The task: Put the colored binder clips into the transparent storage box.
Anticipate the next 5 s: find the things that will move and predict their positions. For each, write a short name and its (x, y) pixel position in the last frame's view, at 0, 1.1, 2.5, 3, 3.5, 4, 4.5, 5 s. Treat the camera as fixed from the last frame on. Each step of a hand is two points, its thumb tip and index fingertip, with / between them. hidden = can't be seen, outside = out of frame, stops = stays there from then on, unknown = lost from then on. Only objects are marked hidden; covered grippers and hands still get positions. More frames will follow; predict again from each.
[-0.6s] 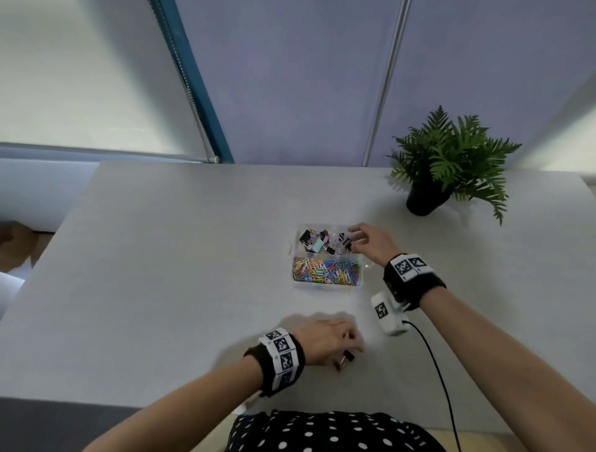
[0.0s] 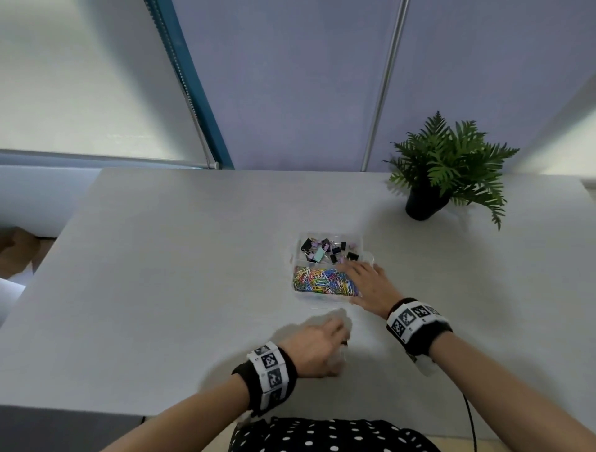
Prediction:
transparent storage box with clips: (328, 266) (328, 302) (331, 302) (330, 301) (323, 295) (324, 285) (324, 276) (324, 277)
left hand: (342, 361)/(345, 331) (295, 289)/(289, 289) (297, 289)/(295, 286) (298, 289)/(294, 286) (284, 287)/(280, 283) (282, 284)/(282, 280) (281, 277)/(285, 273) (282, 277)/(285, 273)
right hand: (348, 297)/(338, 261) (350, 297)/(333, 285) (363, 313)/(329, 312) (361, 315)/(332, 312) (377, 317)/(338, 298) (366, 293)/(367, 298) (344, 283)/(347, 277) (343, 285)/(342, 285)

